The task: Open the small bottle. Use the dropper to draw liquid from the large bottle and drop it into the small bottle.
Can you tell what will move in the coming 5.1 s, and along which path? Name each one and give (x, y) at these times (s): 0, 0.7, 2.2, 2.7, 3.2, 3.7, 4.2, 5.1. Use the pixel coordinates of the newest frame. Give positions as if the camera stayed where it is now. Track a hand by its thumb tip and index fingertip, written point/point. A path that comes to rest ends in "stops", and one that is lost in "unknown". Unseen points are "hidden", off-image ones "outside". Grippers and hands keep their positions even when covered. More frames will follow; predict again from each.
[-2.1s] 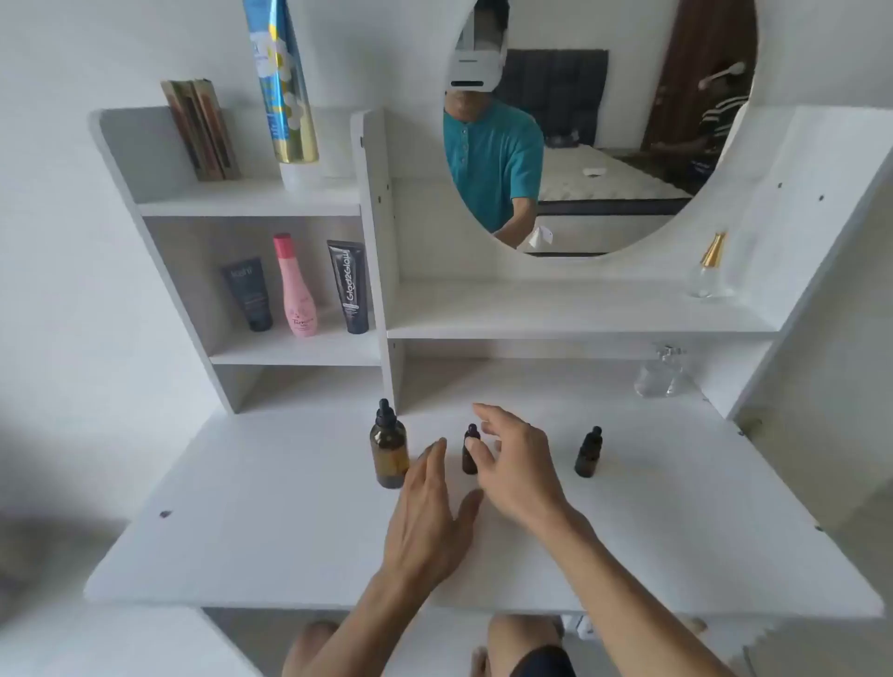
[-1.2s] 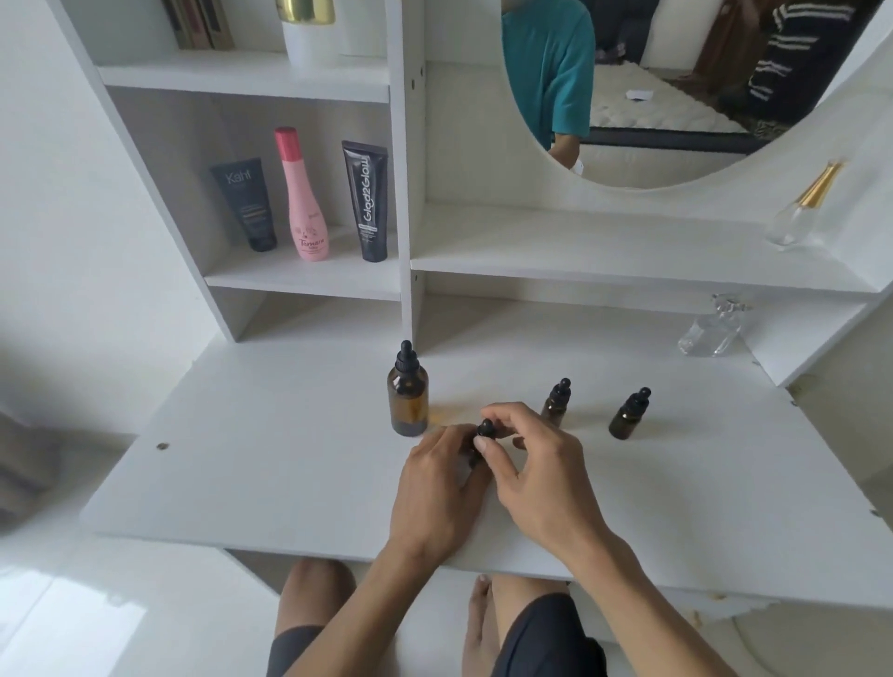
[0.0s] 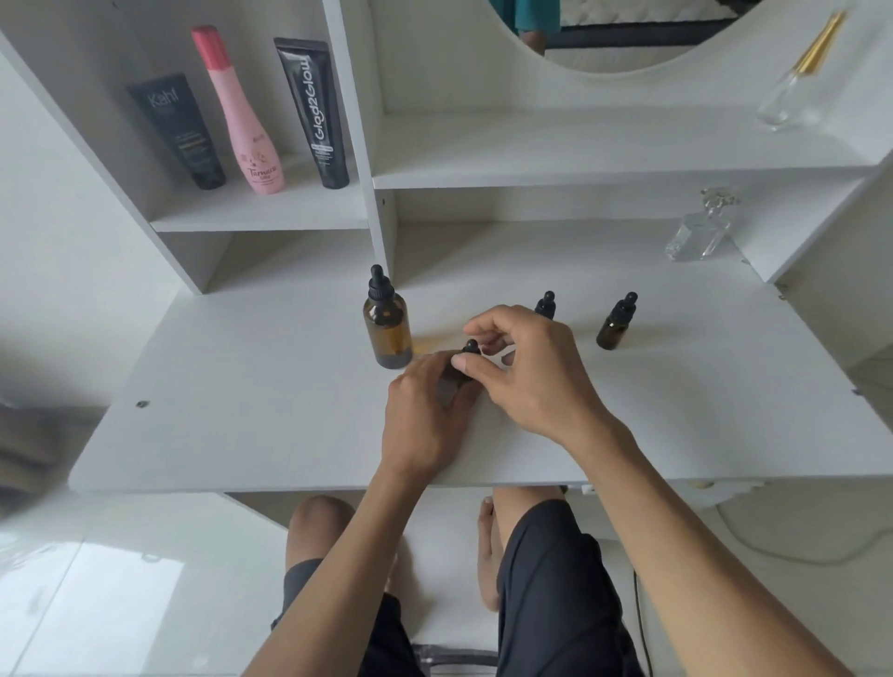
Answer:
small black dropper cap: (470, 350) (470, 352) (512, 349) stops
left hand: (472, 378)/(473, 363) (471, 377)/(475, 361) (480, 376)/(468, 361) (481, 377)/(468, 362) (460, 411)/(439, 373) (405, 343)/(355, 303) (391, 344)/(381, 306) (405, 339)/(383, 307)
right hand: (460, 356)/(466, 331) (457, 362)/(465, 343) (502, 356)/(516, 344) (500, 361)/(519, 345) (515, 372)/(541, 346) (371, 301)/(388, 270) (359, 298)/(375, 289) (358, 293)/(363, 263)

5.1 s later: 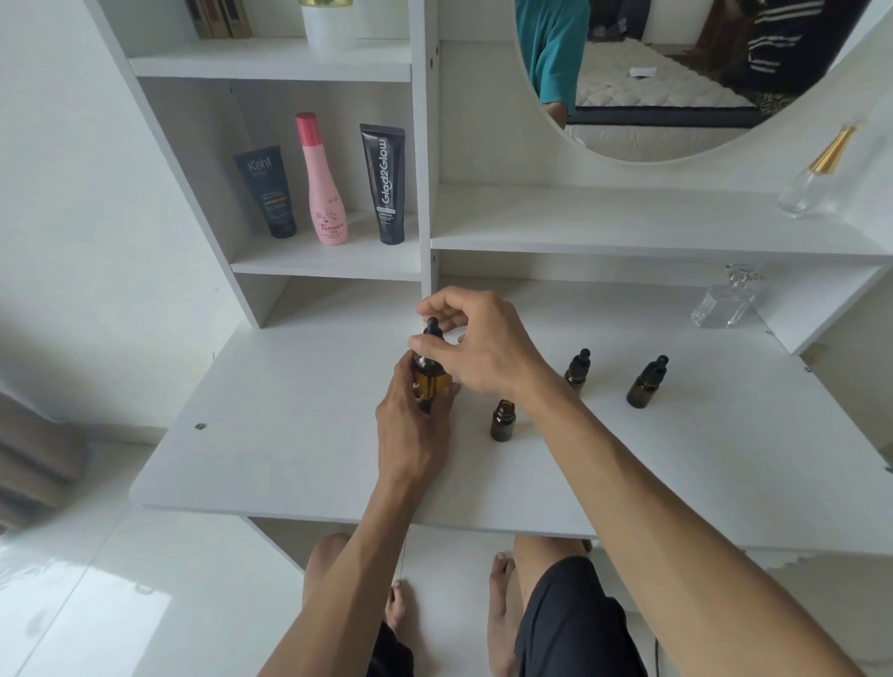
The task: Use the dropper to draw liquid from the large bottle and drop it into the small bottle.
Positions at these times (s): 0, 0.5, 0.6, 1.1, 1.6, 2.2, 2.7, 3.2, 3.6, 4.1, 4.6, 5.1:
large glass dropper with black cap: (433, 334) (433, 333) (433, 332) (432, 333) (441, 296) (432, 283) (431, 313) (443, 283) (509, 260) (583, 321) (579, 334) (560, 340)
left hand: (449, 383)/(431, 353) (450, 383)/(430, 352) (449, 383)/(431, 356) (449, 384)/(428, 352) (450, 386)/(431, 353) (450, 387)/(431, 352) (450, 385)/(431, 352) (450, 387)/(431, 352) (453, 386)/(428, 353) (444, 399)/(392, 355) (523, 429)/(493, 395) (515, 427)/(500, 414)
right hand: (414, 339)/(420, 312) (424, 336)/(421, 311) (418, 338)/(417, 312) (419, 342)/(424, 316) (423, 307)/(426, 297) (426, 260)/(424, 271) (425, 291)/(425, 307) (440, 259)/(438, 270) (521, 233)/(510, 238) (598, 297)/(586, 301) (593, 311)/(582, 313) (571, 315)/(563, 320)

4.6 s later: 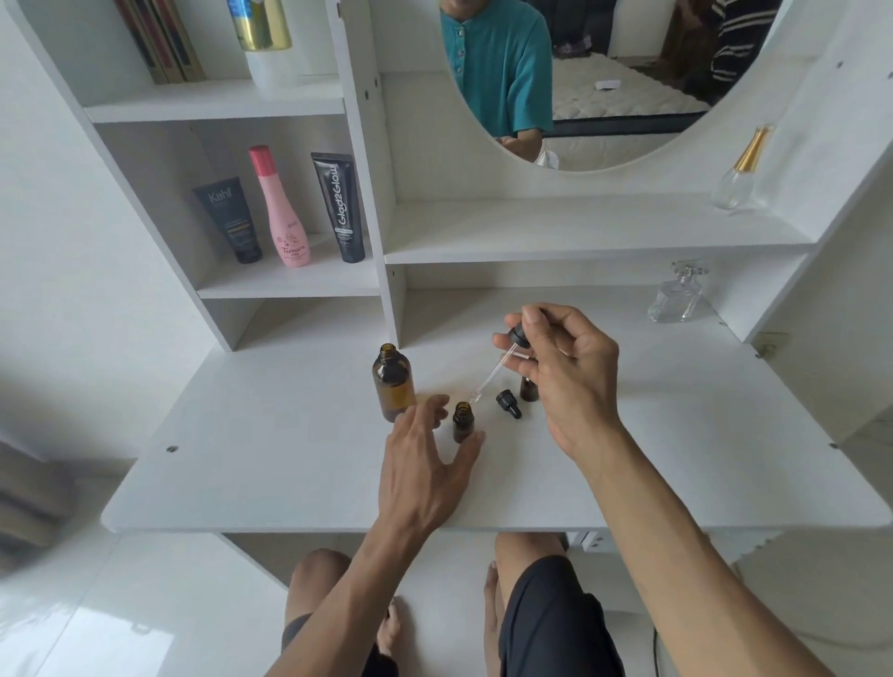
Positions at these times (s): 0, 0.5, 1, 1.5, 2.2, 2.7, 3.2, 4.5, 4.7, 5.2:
large glass dropper with black cap: (522, 335) (504, 342) (498, 342) (494, 343) (488, 344) (491, 341) (488, 317) (380, 292) (381, 304) (383, 327)
left hand: (479, 430)/(451, 399) (473, 428)/(459, 417) (471, 429)/(457, 419) (471, 428)/(457, 417) (471, 428)/(457, 418) (473, 430)/(457, 414) (407, 405)/(358, 383) (412, 394)/(389, 366) stops
right hand: (530, 312)/(521, 314) (510, 317)/(503, 322) (503, 318)/(496, 324) (496, 317)/(492, 326) (490, 315)/(488, 329) (493, 315)/(489, 325) (495, 290)/(488, 297) (375, 268)/(378, 279) (374, 281)/(379, 296) (374, 306)/(382, 320)

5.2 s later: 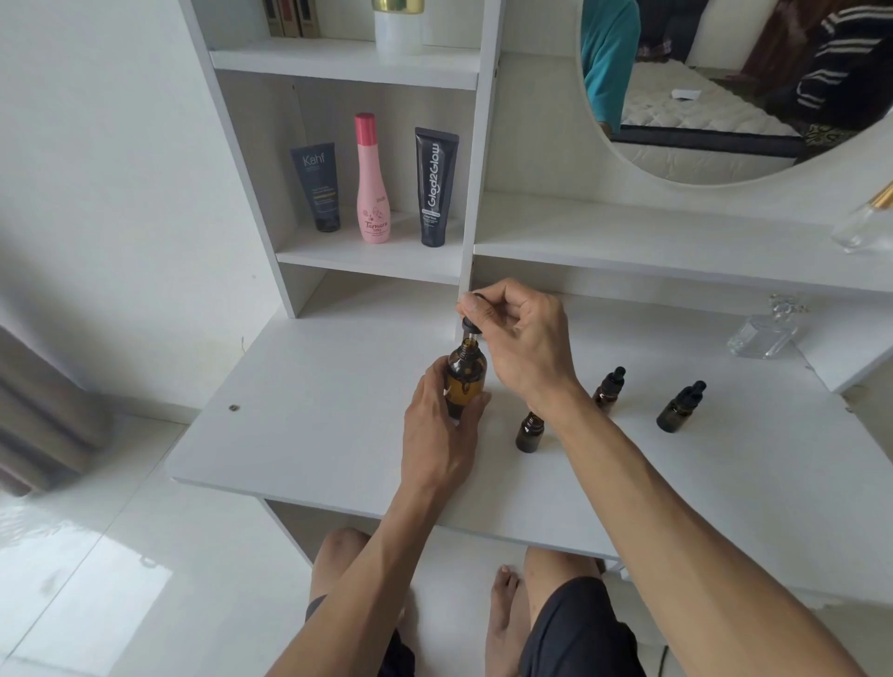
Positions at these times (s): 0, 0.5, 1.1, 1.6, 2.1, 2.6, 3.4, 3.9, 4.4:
large glass dropper with black cap: (472, 321) (471, 323) (497, 288) (516, 268) (534, 271) (551, 271) (603, 345) (593, 349) (588, 350)
right hand: (467, 297)/(471, 313) (465, 300)/(467, 313) (497, 265)/(495, 271) (521, 241)/(517, 247) (541, 244)/(534, 248) (560, 245)/(552, 252) (613, 316)/(607, 323) (601, 320)/(595, 330) (595, 319)/(588, 334)

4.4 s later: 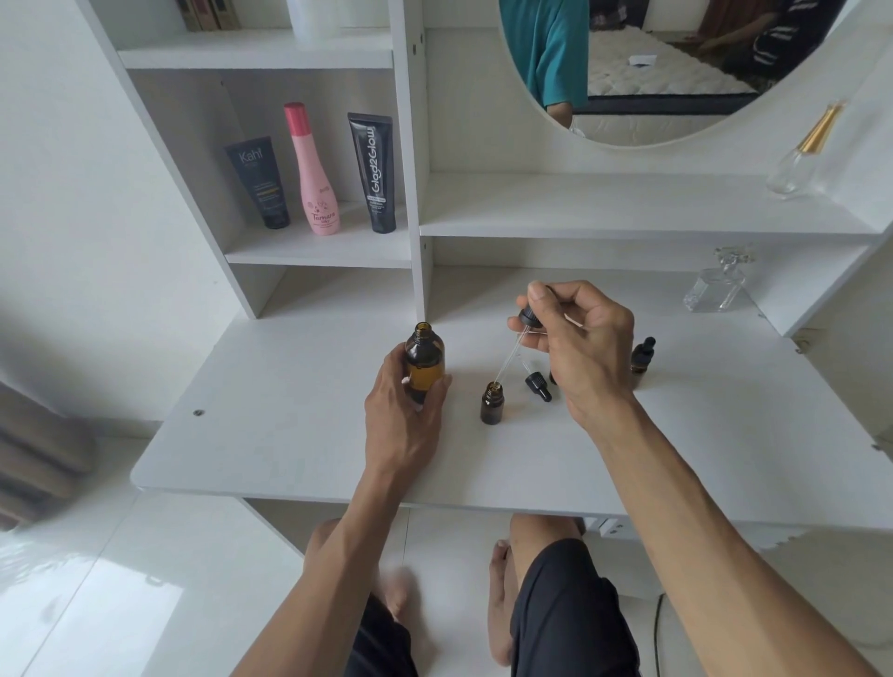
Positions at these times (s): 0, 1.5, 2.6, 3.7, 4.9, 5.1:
large glass dropper with black cap: (532, 317) (513, 319) (495, 258) (422, 297) (455, 246) (487, 241)
right hand: (535, 286)/(530, 301) (512, 288)/(512, 308) (503, 228)/(502, 236) (413, 272)/(418, 286) (455, 214)/(454, 222) (491, 207)/(488, 216)

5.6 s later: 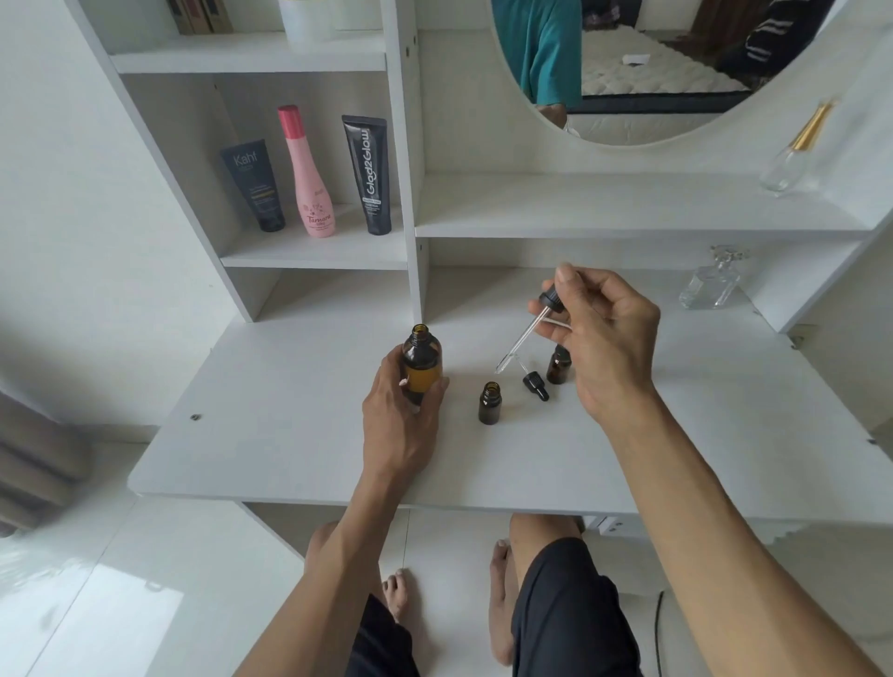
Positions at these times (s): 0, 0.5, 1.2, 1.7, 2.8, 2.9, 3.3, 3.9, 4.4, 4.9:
large glass dropper with black cap: (553, 299) (542, 316) (533, 318) (529, 320) (516, 320) (516, 320) (513, 320) (509, 321) (506, 323) (508, 273)
right hand: (563, 266)/(555, 277) (548, 289)/(543, 298) (539, 287)/(534, 300) (532, 288)/(530, 304) (514, 287)/(517, 308) (513, 287)/(516, 308) (509, 286)/(513, 309) (503, 289)/(510, 307) (501, 293)/(507, 309) (511, 240)/(510, 250)

